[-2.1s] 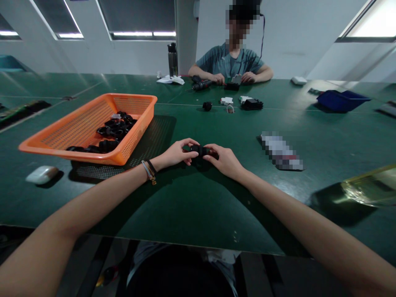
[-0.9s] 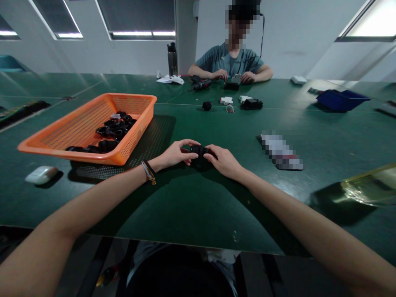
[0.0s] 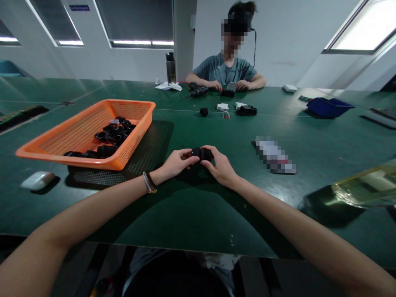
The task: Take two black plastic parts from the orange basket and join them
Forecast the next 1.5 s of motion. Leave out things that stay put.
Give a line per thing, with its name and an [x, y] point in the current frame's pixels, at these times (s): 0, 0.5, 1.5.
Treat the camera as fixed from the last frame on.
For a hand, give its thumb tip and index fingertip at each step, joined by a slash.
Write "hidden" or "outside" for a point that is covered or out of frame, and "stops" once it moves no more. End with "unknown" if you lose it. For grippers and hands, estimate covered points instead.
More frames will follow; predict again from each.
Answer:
left hand: [200, 159]/[199, 159] [201, 161]/[199, 150] [200, 158]/[197, 159]

